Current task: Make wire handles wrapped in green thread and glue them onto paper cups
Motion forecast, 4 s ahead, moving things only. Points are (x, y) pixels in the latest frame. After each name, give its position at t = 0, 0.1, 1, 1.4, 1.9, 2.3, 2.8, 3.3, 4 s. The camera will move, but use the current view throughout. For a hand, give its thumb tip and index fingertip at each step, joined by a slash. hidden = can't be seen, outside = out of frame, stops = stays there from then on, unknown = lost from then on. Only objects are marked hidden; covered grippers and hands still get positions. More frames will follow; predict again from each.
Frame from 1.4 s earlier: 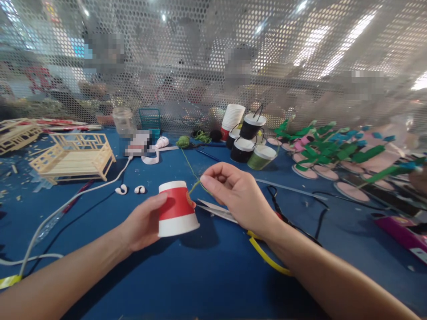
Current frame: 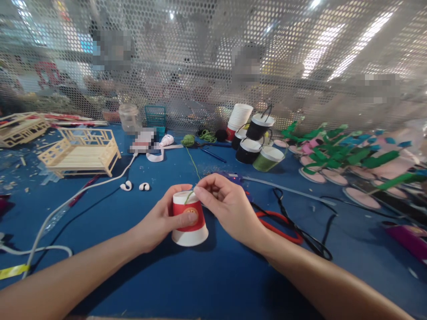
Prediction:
left hand: (198, 212)/(194, 191) (196, 208)/(194, 194) (188, 199)/(191, 191) (185, 194)/(191, 190) (184, 192)/(189, 187) (181, 192)/(189, 185) (179, 191)/(189, 184) stops

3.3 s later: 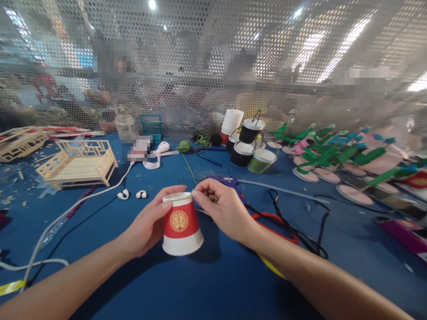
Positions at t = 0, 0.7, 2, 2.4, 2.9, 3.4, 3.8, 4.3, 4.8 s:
red and white paper cup: (181, 225) (180, 227) (176, 226) (178, 231) (178, 232) (173, 227) (174, 219) (170, 206) (178, 214)
left hand: (173, 199)/(184, 190) (170, 198)/(184, 191) (175, 199)/(181, 194) (179, 206)/(185, 198) (180, 205)/(181, 202) (174, 195)/(178, 197) (176, 197)/(177, 192) (173, 187)/(174, 182) (188, 215)/(182, 197)
right hand: (193, 192)/(195, 198) (193, 191)/(195, 197) (192, 191)/(187, 193) (186, 204)/(187, 210) (183, 207)/(187, 210) (190, 193)/(185, 194) (187, 203)/(192, 206) (217, 179)/(219, 180) (228, 184)/(235, 193)

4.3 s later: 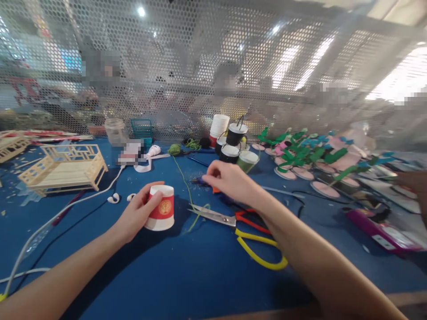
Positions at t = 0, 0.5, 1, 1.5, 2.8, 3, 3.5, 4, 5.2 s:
red and white paper cup: (161, 208) (169, 214) (165, 214) (163, 205) stops
blue hot glue gun: (200, 181) (213, 183) (217, 173) (212, 187) (214, 189) (213, 190) (210, 194) (213, 191) (214, 190)
left hand: (164, 189)/(165, 185) (178, 215)/(172, 199) (172, 207)/(172, 196) (170, 200)/(169, 191) (169, 197)/(170, 191) (169, 197)/(169, 191) (171, 200)/(168, 193) (169, 198)/(171, 189) (168, 197)/(173, 191)
right hand: (205, 180)/(207, 182) (217, 185)/(223, 194) (212, 178)/(217, 187) (199, 200)/(203, 205) (201, 201)/(208, 209) (200, 202)/(204, 210) (198, 205)/(204, 215) (201, 202)/(207, 212) (202, 200)/(203, 206)

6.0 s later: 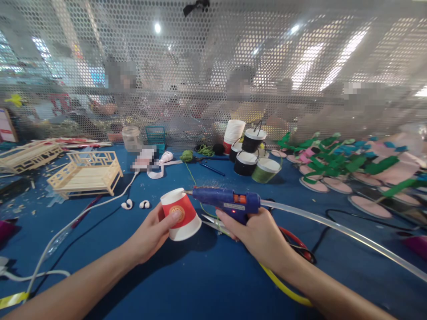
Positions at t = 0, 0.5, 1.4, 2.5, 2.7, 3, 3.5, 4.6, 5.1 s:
blue hot glue gun: (230, 201) (225, 206) (228, 201) (227, 203) (223, 208) (218, 212) (226, 206) (220, 212) (227, 204)
right hand: (218, 212)/(225, 224) (215, 216)/(213, 221) (217, 212)/(224, 225) (219, 214)/(213, 221) (218, 220)/(214, 227) (212, 221)/(207, 225) (216, 216)/(212, 216) (213, 219)/(206, 221) (217, 213)/(227, 229)

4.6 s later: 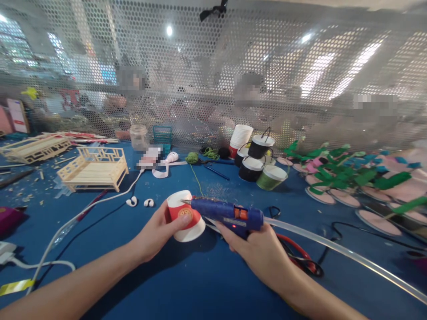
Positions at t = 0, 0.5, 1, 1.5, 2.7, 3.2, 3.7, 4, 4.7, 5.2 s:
green thread: (199, 186) (199, 186) (199, 186) (199, 186) (209, 203) (208, 203) (205, 192) (204, 191) (203, 187) (202, 187)
blue hot glue gun: (231, 214) (238, 207) (237, 200) (248, 180) (236, 193) stops
left hand: (191, 214)/(192, 199) (190, 212)/(192, 202) (190, 211)/(190, 198) (191, 213)/(186, 196) (190, 221)/(187, 194) (199, 238)/(199, 240) (183, 214)/(181, 218) (180, 212)/(180, 214) stops
right hand: (219, 221)/(212, 223) (224, 216)/(233, 232) (222, 212)/(229, 228) (237, 187)/(241, 198) (227, 227)/(230, 231) (213, 232)/(211, 235) (204, 212)/(205, 216) (204, 208)/(207, 212) (203, 205)/(205, 210) (202, 205)/(204, 210)

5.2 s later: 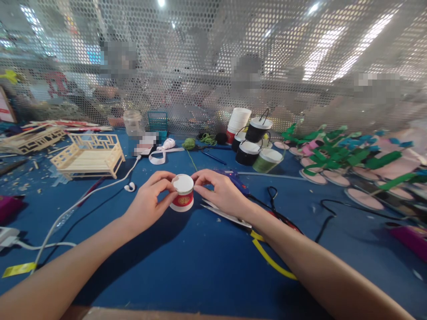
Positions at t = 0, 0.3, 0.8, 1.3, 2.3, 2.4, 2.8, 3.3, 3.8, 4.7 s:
red and white paper cup: (182, 193) (183, 198) (187, 207) (186, 208) (186, 207) (186, 207) (188, 207) (188, 207) (189, 209) (193, 228)
left hand: (176, 192)/(176, 194) (176, 191)/(174, 195) (176, 192)/(173, 197) (177, 190)/(173, 196) (178, 190)/(174, 197) (178, 190)/(174, 197) (178, 190)/(174, 197) (178, 190)/(173, 195) (180, 191)/(174, 188) (176, 202)/(189, 197)
right hand: (197, 187)/(199, 192) (196, 186)/(197, 191) (197, 190)/(197, 193) (198, 190)/(197, 193) (198, 189)/(198, 192) (198, 189)/(198, 192) (198, 188)/(198, 191) (198, 188)/(199, 190) (198, 189)/(200, 190) (199, 199)/(197, 195)

